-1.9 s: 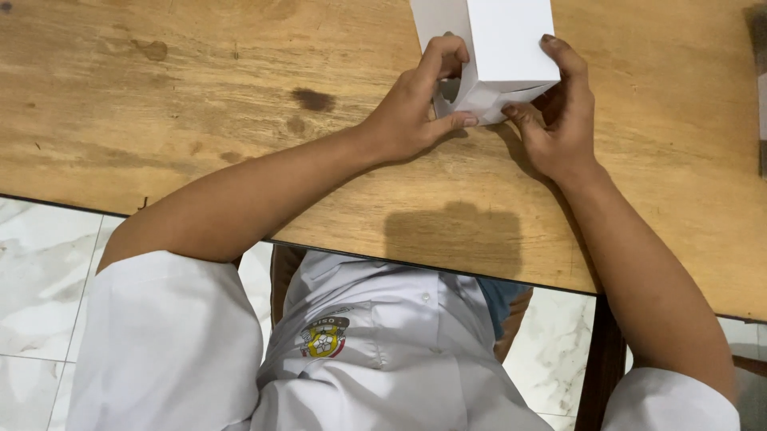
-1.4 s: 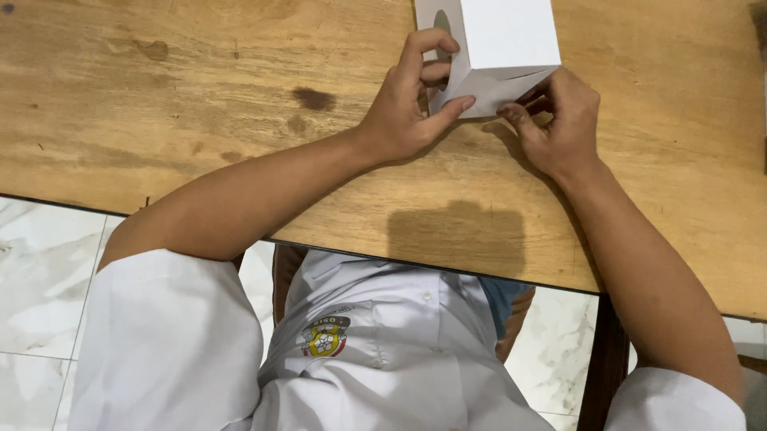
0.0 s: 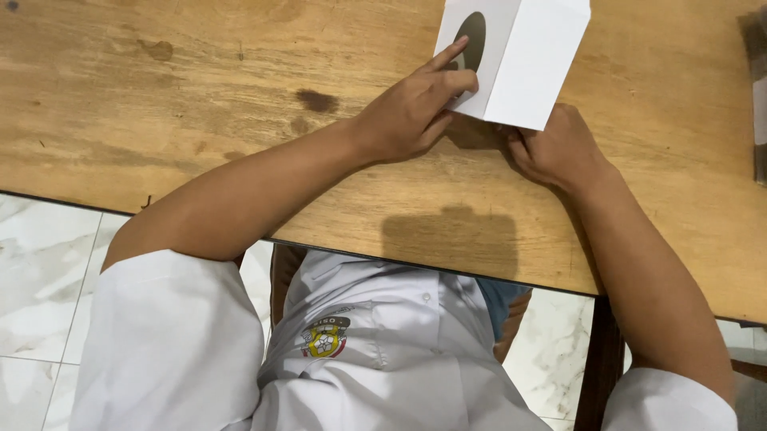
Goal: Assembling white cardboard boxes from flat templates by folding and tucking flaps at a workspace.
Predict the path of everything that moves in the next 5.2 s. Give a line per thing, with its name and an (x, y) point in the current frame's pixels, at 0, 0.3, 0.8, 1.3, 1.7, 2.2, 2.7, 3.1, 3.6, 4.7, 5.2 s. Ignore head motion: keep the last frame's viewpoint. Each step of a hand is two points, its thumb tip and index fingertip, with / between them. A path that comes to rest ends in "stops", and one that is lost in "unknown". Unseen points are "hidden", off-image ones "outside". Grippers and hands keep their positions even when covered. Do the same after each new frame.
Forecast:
white cardboard box with oval window: (509, 62) (514, 67) (522, 92) (502, 90) (500, 86) (498, 88) (491, 86) (490, 114) (473, 126) (483, 93) (489, 87)
left hand: (456, 109)/(471, 92) (477, 114)/(473, 118) (478, 139)/(451, 142) (500, 148)/(472, 87) (501, 154)/(469, 92) (497, 156)/(470, 96) (494, 146)/(467, 90) (458, 92)/(470, 66) (444, 52)/(449, 82) (490, 142)/(486, 116) (491, 142)/(493, 122)
right hand: (512, 125)/(510, 118) (517, 141)/(584, 93) (545, 119)/(583, 67) (509, 133)/(514, 119) (512, 126)/(519, 127) (532, 120)/(514, 133) (529, 108)/(527, 122) (575, 106)/(580, 77) (516, 173)/(533, 100) (505, 120)/(512, 116) (512, 122)/(513, 117)

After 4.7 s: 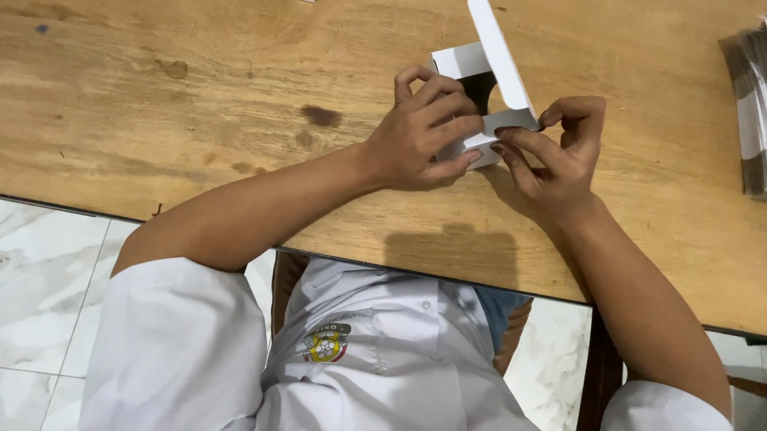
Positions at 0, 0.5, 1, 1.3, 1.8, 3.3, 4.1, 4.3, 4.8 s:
white cardboard box with oval window: (477, 108) (482, 102) (482, 98) (489, 101) (495, 100) (489, 125) (505, 123) (503, 121) (509, 132)
left hand: (484, 153)/(480, 129) (485, 153)/(486, 135) (487, 147)/(481, 144) (486, 149)/(484, 140) (488, 150)/(485, 141) (475, 133)/(448, 81) (481, 136)/(492, 117) (478, 137)/(484, 114) (475, 170)/(495, 79)
right hand: (498, 133)/(504, 129) (504, 135)/(505, 130) (510, 129)/(514, 132) (527, 123)/(528, 126) (528, 120)/(529, 124) (530, 164)/(520, 119) (517, 152)/(515, 124) (508, 145)/(507, 124) (538, 148)/(530, 122)

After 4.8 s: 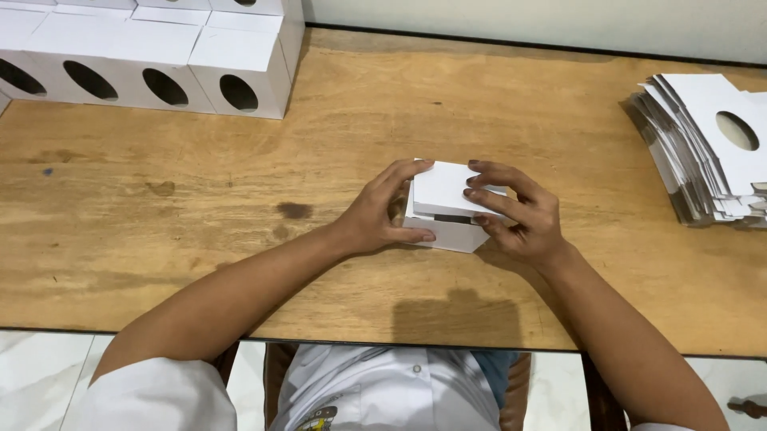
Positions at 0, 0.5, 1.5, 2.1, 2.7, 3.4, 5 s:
white cardboard box with oval window: (453, 206) (450, 204) (446, 209) (446, 206) (440, 198) (417, 176) (153, 22)
left hand: (433, 240)/(433, 166) (432, 240)/(432, 171) (417, 217)/(437, 179) (411, 205)/(433, 179) (406, 212)/(430, 184) (413, 207)/(424, 186) (142, 11)/outside
right hand: (477, 217)/(466, 196) (466, 218)/(455, 207) (475, 228)/(461, 209) (497, 225)/(482, 218) (482, 220)/(475, 206) (507, 192)/(472, 189) (184, 33)/outside

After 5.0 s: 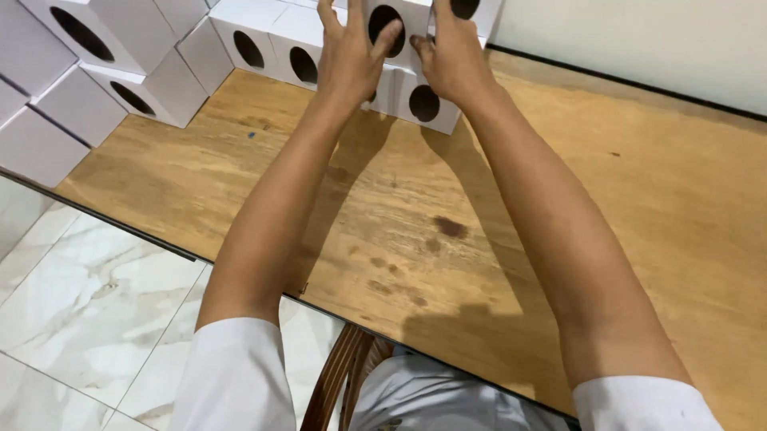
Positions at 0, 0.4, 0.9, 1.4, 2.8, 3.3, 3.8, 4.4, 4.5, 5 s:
white cardboard box with oval window: (398, 26) (364, 34) (311, 25) (264, 16) hidden hidden hidden hidden outside outside
left hand: (397, 16)/outside (345, 51)/(311, 30) (327, 62)/(299, 40) (326, 66)/(294, 39) outside outside outside outside outside outside
right hand: (418, 40)/outside (391, 26)/(402, 15) unknown

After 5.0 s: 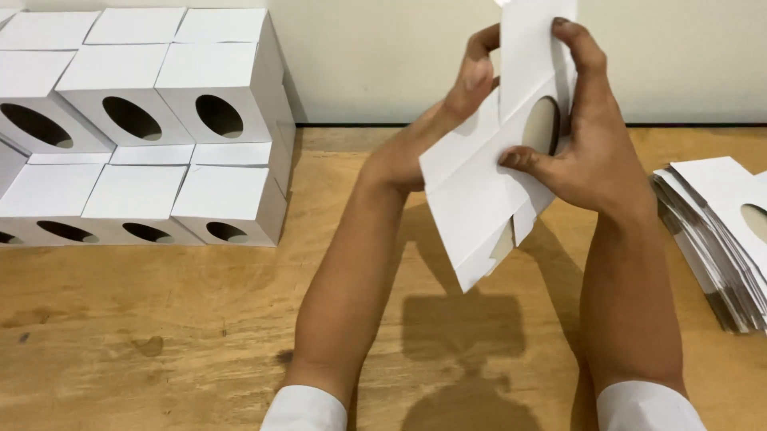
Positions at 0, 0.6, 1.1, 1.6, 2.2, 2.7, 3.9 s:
flat white box template with oval window: (503, 156) (461, 170) (486, 117) (460, 164) (436, 255) (446, 262) (433, 273)
left hand: (485, 66)/(524, 37) (439, 66)/(447, 74) (425, 30)/(416, 45) (447, 111)/(414, 95) (424, 227)/(406, 192) (410, 226)/(402, 216) (387, 237)/(389, 230)
right hand: (501, 156)/(561, 25) (514, 160)/(531, 62) (562, 94)/(579, 49) (511, 159)/(516, 174) (479, 249)/(489, 256) (487, 252)/(498, 260) (495, 255)/(504, 267)

